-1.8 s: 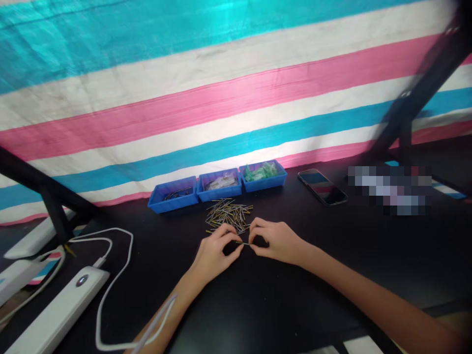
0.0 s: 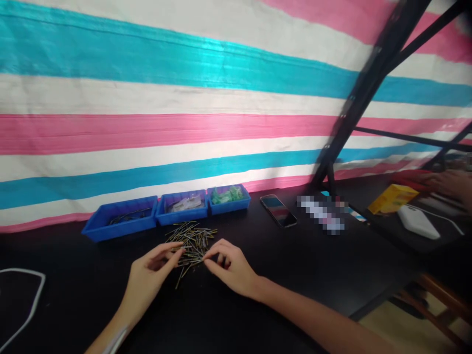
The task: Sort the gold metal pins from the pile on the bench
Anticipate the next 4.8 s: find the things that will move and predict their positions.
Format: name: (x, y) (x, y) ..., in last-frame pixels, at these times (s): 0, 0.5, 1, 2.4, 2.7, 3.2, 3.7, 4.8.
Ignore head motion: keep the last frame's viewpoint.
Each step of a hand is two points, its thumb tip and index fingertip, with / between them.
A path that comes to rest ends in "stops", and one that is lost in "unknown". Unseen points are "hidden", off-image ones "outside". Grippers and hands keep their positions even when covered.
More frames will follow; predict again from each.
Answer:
left hand: (183, 254)/(182, 245) (124, 233)/(123, 222) (160, 259)/(156, 260) (194, 272)/(194, 272) (195, 271)/(194, 270) (196, 271)/(195, 270) (195, 268)/(197, 266) (126, 234)/(122, 217)
right hand: (207, 264)/(205, 262) (209, 269)/(203, 270) (208, 272)/(201, 274) (206, 269)/(202, 265) (207, 268)/(204, 268) (208, 263)/(205, 264) (204, 272)/(201, 274) (207, 272)/(203, 275)

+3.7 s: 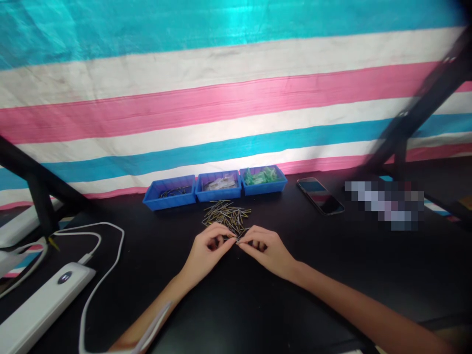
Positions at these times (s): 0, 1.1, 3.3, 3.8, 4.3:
left hand: (234, 240)/(235, 239) (174, 205)/(170, 191) (197, 214)/(205, 216) (214, 235)/(209, 246) (214, 251)/(215, 243)

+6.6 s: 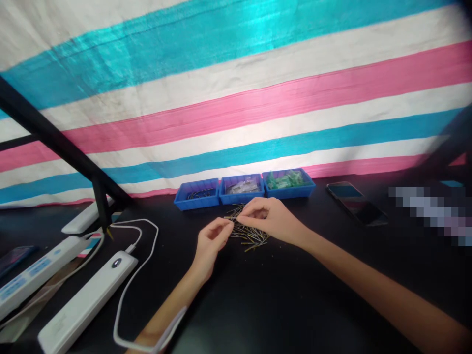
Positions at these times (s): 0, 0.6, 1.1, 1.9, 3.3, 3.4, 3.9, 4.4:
gold metal pin: (234, 220) (237, 230) (238, 229) (198, 204) hidden hidden hidden hidden
left hand: (233, 226)/(233, 228) (236, 227)/(237, 229) (242, 234)/(243, 231) (198, 206)/(198, 202) (220, 222)/(220, 210) (221, 222)/(221, 210) (216, 224)/(212, 219) (239, 231)/(236, 230)
right hand: (241, 220)/(239, 221) (241, 235)/(241, 236) (239, 227)/(236, 226) (246, 223)/(242, 221) (270, 259)/(255, 226) (270, 259)/(255, 226) (273, 254)/(256, 226) (252, 235)/(244, 220)

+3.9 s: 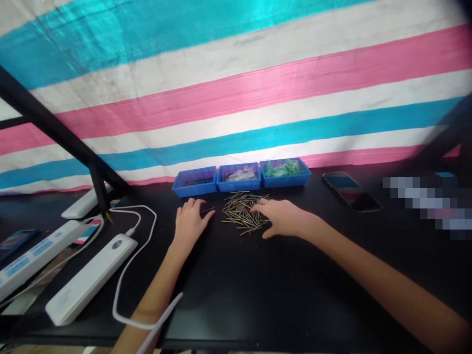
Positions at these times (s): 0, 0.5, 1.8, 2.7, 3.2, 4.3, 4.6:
left hand: (213, 210)/(209, 206) (234, 216)/(232, 215) (223, 206)/(222, 204) (252, 235)/(248, 230) (243, 223)/(244, 221) (240, 213)/(240, 212) (240, 212)/(240, 208)
right hand: (266, 237)/(252, 212) (247, 219)/(240, 205) (241, 211)/(240, 212) (259, 236)/(251, 206) (252, 215)/(249, 210) (244, 212)/(245, 212) (243, 205)/(244, 207)

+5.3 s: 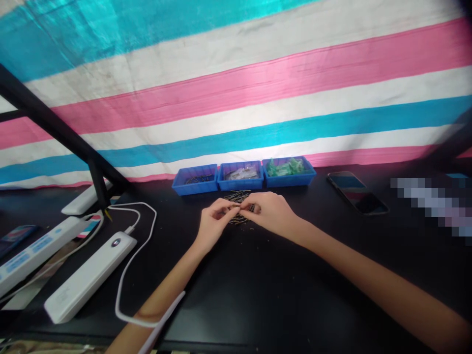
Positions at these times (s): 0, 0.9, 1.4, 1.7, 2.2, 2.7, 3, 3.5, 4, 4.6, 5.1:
gold metal pin: (239, 206) (203, 187) (189, 181) hidden hidden hidden hidden hidden hidden hidden hidden
gold metal pin: hidden hidden hidden hidden hidden hidden hidden (244, 211) (238, 202) (236, 203) hidden
left hand: (238, 210)/(239, 208) (205, 191)/(202, 187) (189, 186)/(188, 180) (197, 188)/(196, 176) (240, 227)/(239, 220) (243, 225)/(244, 218) (243, 218)/(243, 211) (246, 217)/(245, 214) (237, 207)/(235, 206) (237, 208)/(235, 207) (253, 224)/(250, 216)
right hand: (242, 211)/(243, 212) (256, 202)/(253, 203) (254, 207)/(252, 208) (257, 213)/(253, 209) (260, 228)/(259, 203) (254, 210)/(252, 205) (254, 204)/(254, 204) (241, 209)/(240, 203) (242, 203)/(238, 202) (239, 203)/(239, 203) (244, 190)/(243, 192)

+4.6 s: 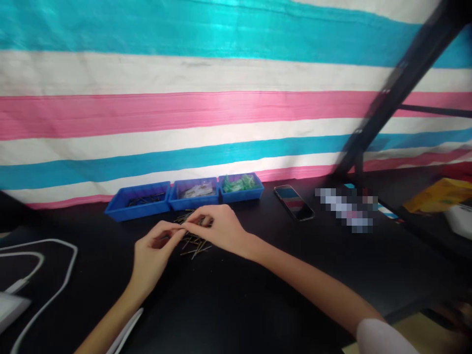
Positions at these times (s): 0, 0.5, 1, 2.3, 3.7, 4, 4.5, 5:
gold metal pin: hidden hidden hidden (212, 250) (204, 243) (204, 243) (207, 244) (186, 227)
left hand: (185, 232)/(183, 231) (203, 247)/(201, 238) (214, 275)/(207, 257) (212, 258)/(212, 255) (205, 246)/(205, 242) (207, 248)/(207, 245) (205, 247)/(205, 243) (187, 230)/(186, 226)
right hand: (185, 227)/(186, 226) (192, 212)/(193, 213) (139, 206)/(147, 193) (216, 247)/(211, 246) (213, 248)/(211, 246) (213, 247)/(210, 242) (210, 253)/(209, 249) (214, 241)/(212, 244)

